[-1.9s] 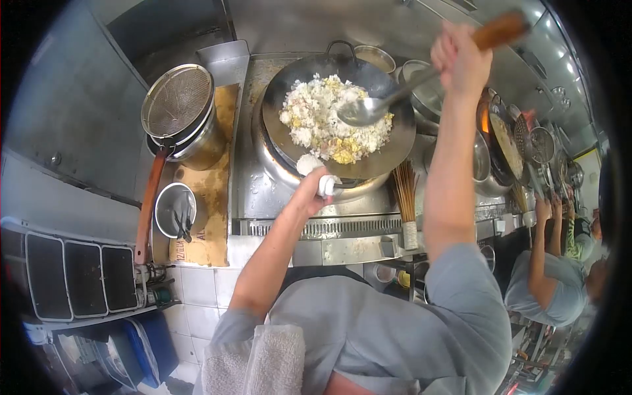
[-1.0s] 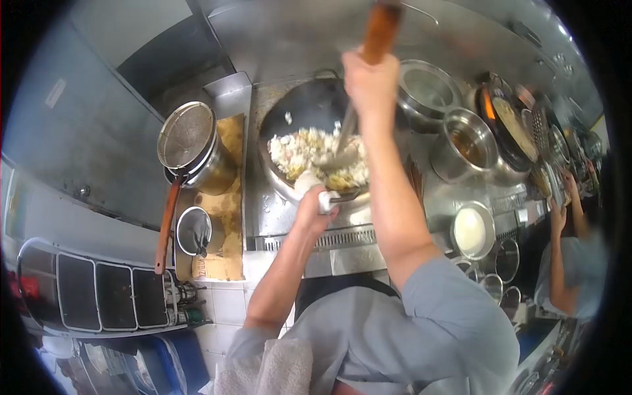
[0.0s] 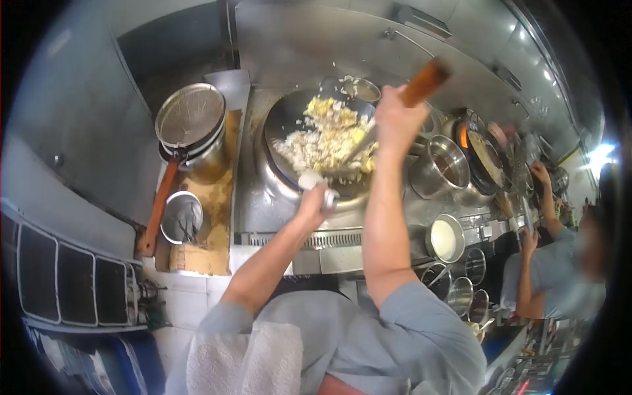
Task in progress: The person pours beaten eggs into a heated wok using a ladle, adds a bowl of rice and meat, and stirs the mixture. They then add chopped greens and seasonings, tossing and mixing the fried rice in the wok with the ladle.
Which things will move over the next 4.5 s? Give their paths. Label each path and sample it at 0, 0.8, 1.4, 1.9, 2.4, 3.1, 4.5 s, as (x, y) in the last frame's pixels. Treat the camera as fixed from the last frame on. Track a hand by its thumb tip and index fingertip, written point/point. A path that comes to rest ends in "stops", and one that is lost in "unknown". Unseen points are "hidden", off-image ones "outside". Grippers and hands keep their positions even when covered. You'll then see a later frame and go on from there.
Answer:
black wok: (326, 136) (325, 134) (327, 141) (335, 153) (332, 138) (327, 134) (328, 132)
steel ladle with wooden handle: (373, 131) (384, 109) (369, 94) (417, 103) (409, 59) (366, 83) (395, 77)
white folded cloth: (318, 187) (313, 180) (325, 195) (318, 222) (315, 180) stops
left hand: (326, 194)/(329, 193) (322, 176)/(324, 178) (334, 193)/(333, 191) (328, 218)/(329, 213) (323, 175)/(324, 177) stops
right hand: (388, 77)/(390, 90) (393, 63)/(402, 71) (379, 52)/(382, 58) (426, 54)/(431, 65) outside/(455, 2) (390, 35)/(393, 41) (416, 32)/(414, 41)

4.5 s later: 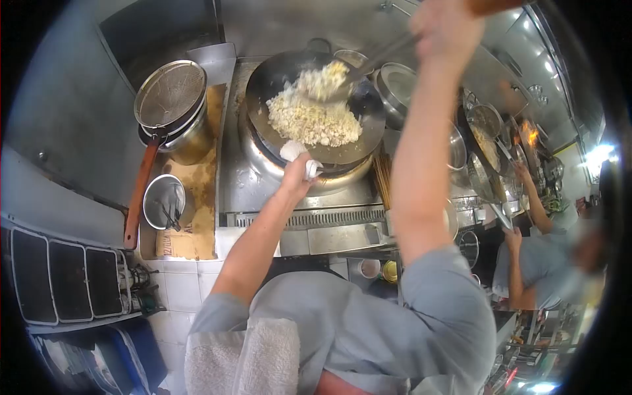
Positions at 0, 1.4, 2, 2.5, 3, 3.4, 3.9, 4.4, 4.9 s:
black wok: (315, 108) (305, 103) (313, 98) (344, 133) (353, 115) (342, 117) (310, 102) (307, 100) (317, 102)
steel ladle with wooden handle: (390, 49) (363, 71) (385, 45) (394, 54) (412, 97) (388, 92) (349, 77) (360, 41) (370, 53)
white folded cloth: (301, 158) (300, 158) (302, 159) (319, 215) (321, 169) (319, 178) (304, 158) stops
left hand: (310, 154)/(310, 157) (312, 151)/(314, 157) (312, 155)/(315, 161) (334, 193)/(334, 191) (336, 180)/(334, 178) (325, 182)/(328, 182) (311, 155)/(314, 158) stops
right hand: (417, 1)/(414, 11) (383, 25)/(397, 37) (411, 5)/(420, 16) (400, 13)/(405, 22) (420, 58)/(423, 74) (399, 46)/(397, 56) (385, 15)/(391, 26) outside/(389, 5) (375, 14)/(386, 27)

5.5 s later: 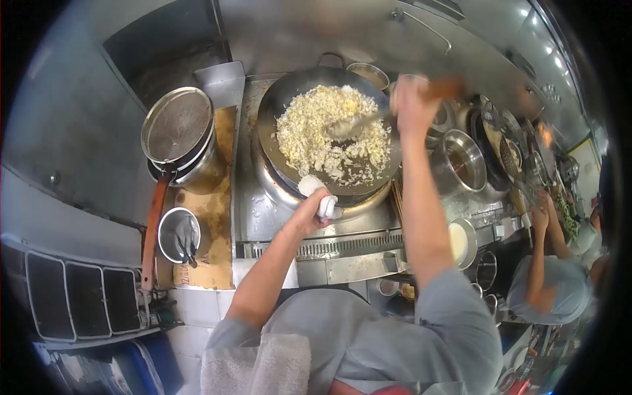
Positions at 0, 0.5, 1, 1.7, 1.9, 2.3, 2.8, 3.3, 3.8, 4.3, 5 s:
black wok: (329, 130) (325, 133) (334, 175) (327, 168) (337, 144) (337, 142) (334, 159) (339, 133) (339, 133) (339, 133) (344, 134)
steel ladle with wooden handle: (388, 112) (390, 115) (451, 103) (444, 104) (432, 169) (426, 166) (438, 153) (395, 208) (389, 192) (389, 188) (419, 213)
white folded cloth: (318, 195) (327, 198) (345, 268) (325, 267) (332, 209) (329, 209) (325, 243) (315, 234) (280, 275) (292, 250) (313, 195)
left hand: (329, 193)/(331, 199) (334, 202)/(336, 200) (358, 250)/(357, 243) (337, 252)/(338, 243) (344, 220)/(345, 219) (334, 212)/(338, 211) (333, 234)/(337, 234) (309, 220)/(321, 221) (288, 277)/(290, 258) (294, 237)/(309, 238) (322, 189)/(325, 191)
right hand: (409, 75)/(417, 89) (399, 54)/(406, 65) (458, 54)/(467, 69) (454, 59)/(461, 76) (439, 111)/(443, 128) (446, 120)/(442, 131) (476, 145)/(468, 149) (404, 237)/(392, 225) (406, 231)/(408, 205) (411, 226)/(404, 199) (435, 249)/(422, 241)

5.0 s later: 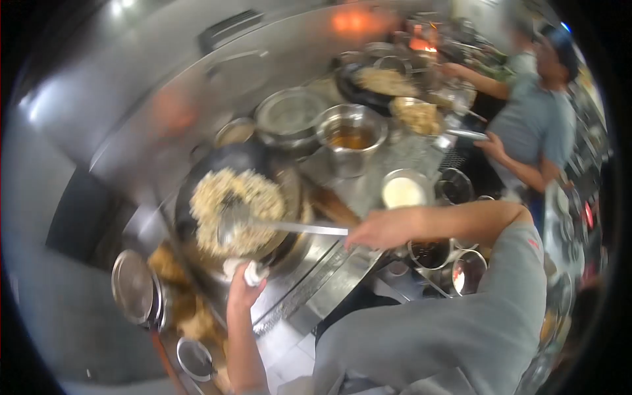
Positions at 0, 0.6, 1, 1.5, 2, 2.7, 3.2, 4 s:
black wok: (240, 202) (248, 221) (251, 221) (237, 215) (236, 207) (236, 208) (233, 209) (240, 224)
steel ladle with wooden handle: (311, 229) (286, 239) (338, 264) (289, 223) (208, 188) (215, 184) (207, 171) (255, 190)
white folded cloth: (245, 271) (282, 290) (274, 288) (249, 269) (250, 266) (251, 267) (251, 266) (273, 282)
left hand: (247, 262)/(252, 260) (283, 281)/(282, 277) (272, 275)/(272, 271) (252, 262)/(253, 261) (252, 257)/(258, 258) (254, 259)/(259, 260) (253, 258)/(258, 258) (279, 280)/(279, 274)
right hand: (351, 243)/(336, 245) (326, 263)/(322, 264) (388, 277)/(389, 283) (343, 252)/(335, 254) (192, 134)/(199, 142) (194, 141)/(206, 145) (186, 117)/(195, 121) (219, 144)/(228, 153)

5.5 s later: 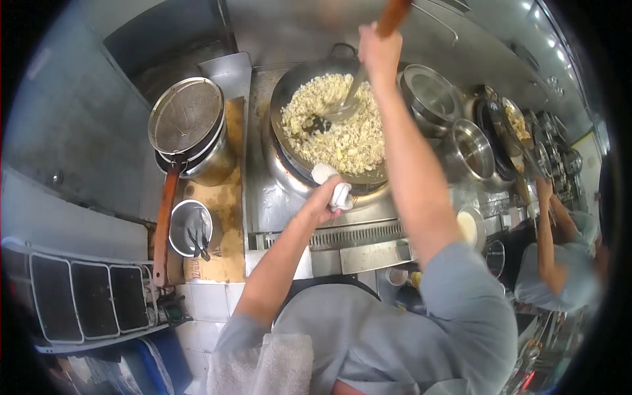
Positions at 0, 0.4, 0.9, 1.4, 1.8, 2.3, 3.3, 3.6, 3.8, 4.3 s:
black wok: (336, 120) (344, 117) (346, 118) (352, 136) (362, 161) (358, 142) (338, 127) (338, 126) (340, 128) (345, 126)
steel ladle with wooden handle: (358, 77) (405, 108) (413, 81) (407, 87) (447, 86) (460, 46) (388, 93) (401, 132) (413, 108) (413, 97)
white folded cloth: (333, 185) (333, 186) (333, 186) (352, 209) (355, 256) (341, 199) (338, 186) stops
left hand: (342, 181)/(345, 189) (343, 179)/(347, 189) (340, 180)/(346, 188) (361, 205)/(363, 202) (366, 241)/(365, 233) (353, 198)/(355, 199) (348, 180)/(351, 185) stops
right hand: (370, 28)/(376, 40) (415, 60)/(413, 76) (424, 50)/(430, 66) (426, 37)/(425, 46) (460, 44)/(459, 55) outside (392, 27)/(402, 38) (425, 71)/(440, 95) (428, 70)/(440, 94) (432, 59)/(440, 75)

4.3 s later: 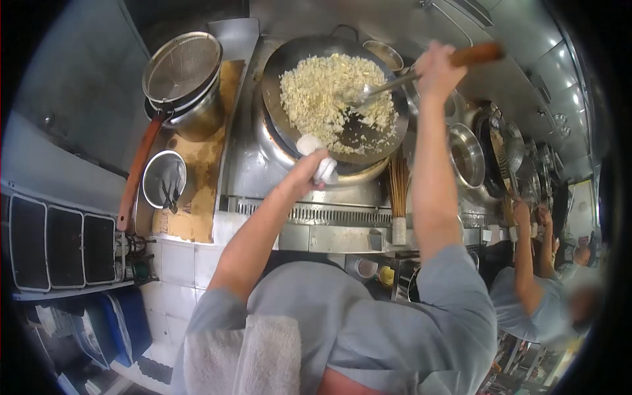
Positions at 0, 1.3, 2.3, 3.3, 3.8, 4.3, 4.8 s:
black wok: (336, 99) (334, 97) (338, 101) (352, 114) (346, 142) (350, 112) (350, 105)
steel ladle with wooden handle: (408, 78) (403, 71) (397, 88) (423, 120) (456, 104) (434, 146) (389, 192)
white folded cloth: (318, 158) (318, 159) (321, 163) (321, 175) (302, 239) (319, 167) (310, 155)
left hand: (328, 153)/(331, 160) (327, 154)/(331, 163) (329, 167)/(330, 165) (326, 186)/(330, 185) (319, 214)/(321, 210) (325, 176)/(328, 178) (313, 151)/(321, 156)
right hand: (435, 46)/(440, 62) (412, 28)/(422, 43) (430, 47)/(429, 56) (451, 75)/(448, 92) (482, 68)/(488, 85) (463, 104)/(464, 124) (411, 224)/(399, 202)

